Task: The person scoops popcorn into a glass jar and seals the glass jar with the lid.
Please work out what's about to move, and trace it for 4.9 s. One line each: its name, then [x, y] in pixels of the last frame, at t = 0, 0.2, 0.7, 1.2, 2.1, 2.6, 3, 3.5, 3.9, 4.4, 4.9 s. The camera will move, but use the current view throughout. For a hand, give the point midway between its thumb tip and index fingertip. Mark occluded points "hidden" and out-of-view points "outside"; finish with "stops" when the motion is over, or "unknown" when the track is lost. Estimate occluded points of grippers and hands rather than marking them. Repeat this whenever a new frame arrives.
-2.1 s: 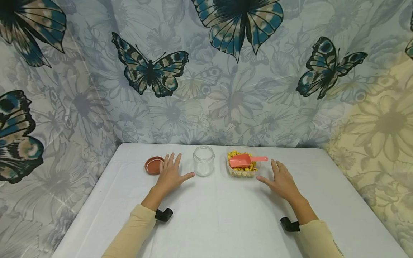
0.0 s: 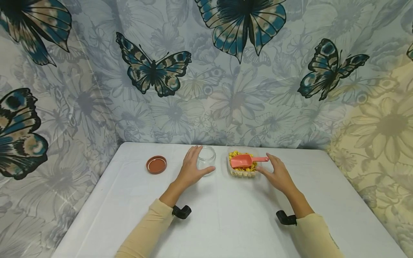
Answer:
pink plastic scoop: [245, 161] [245, 161] [245, 161] [245, 161] [245, 161] [245, 161] [245, 161] [245, 161] [245, 160] [246, 160] [255, 154]
left hand: [214, 157] [216, 157] [221, 158] [227, 159] [242, 164] [242, 165] [242, 162] stops

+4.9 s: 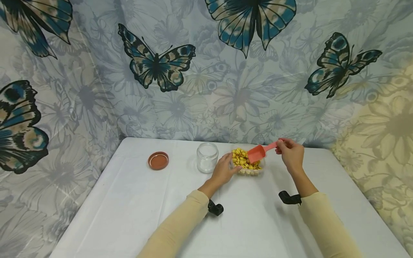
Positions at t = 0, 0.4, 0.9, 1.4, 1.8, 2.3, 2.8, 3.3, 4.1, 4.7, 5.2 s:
pink plastic scoop: [259, 152] [265, 152] [266, 154] [262, 161] [262, 159] [263, 160] [265, 161] [265, 160] [265, 160] [264, 159] [263, 156]
right hand: [285, 139] [283, 135] [281, 137] [285, 154] [287, 154] [289, 156] [290, 160] [290, 159] [290, 158] [290, 157] [289, 153]

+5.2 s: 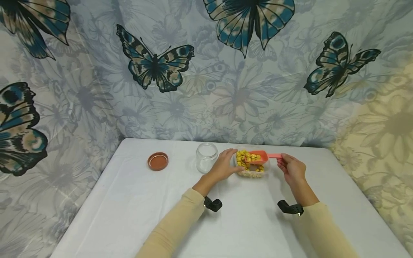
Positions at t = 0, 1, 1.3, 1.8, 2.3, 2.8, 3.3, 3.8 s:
pink plastic scoop: [263, 156] [253, 148] [248, 147] [239, 143] [231, 144] [229, 144] [228, 143] [226, 141]
left hand: [246, 159] [236, 150] [233, 148] [224, 145] [215, 146] [210, 151] stops
right hand: [288, 153] [280, 145] [275, 143] [266, 138] [259, 139] [256, 139] [255, 134] [250, 129]

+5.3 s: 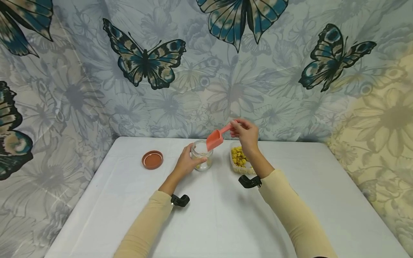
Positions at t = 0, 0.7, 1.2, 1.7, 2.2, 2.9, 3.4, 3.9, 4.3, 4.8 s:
pink plastic scoop: [217, 138] [219, 139] [220, 139] [223, 137] [230, 136] [245, 134] [251, 135] [257, 136] [259, 138] [260, 141]
left hand: [206, 151] [206, 151] [206, 151] [205, 150] [205, 150] [207, 142] [221, 138] [233, 143] [239, 147] [243, 152]
right hand: [238, 121] [243, 124] [246, 125] [251, 125] [260, 125] [275, 125] [281, 125] [286, 124] [288, 126] [288, 128]

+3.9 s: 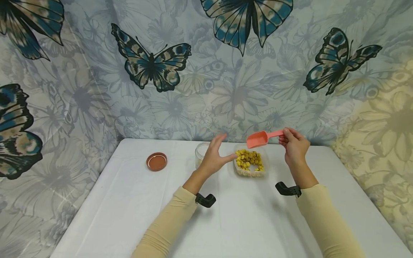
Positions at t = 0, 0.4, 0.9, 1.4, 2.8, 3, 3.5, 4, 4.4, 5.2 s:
pink plastic scoop: [261, 138] [263, 141] [265, 143] [265, 144] [259, 150] [260, 152] [260, 156] [259, 158] [259, 158] [262, 157]
left hand: [237, 145] [243, 150] [247, 154] [245, 157] [246, 160] unknown
right hand: [290, 127] [292, 129] [293, 131] [291, 131] [272, 135] [275, 134] [277, 139] [282, 147] [283, 150] [289, 153]

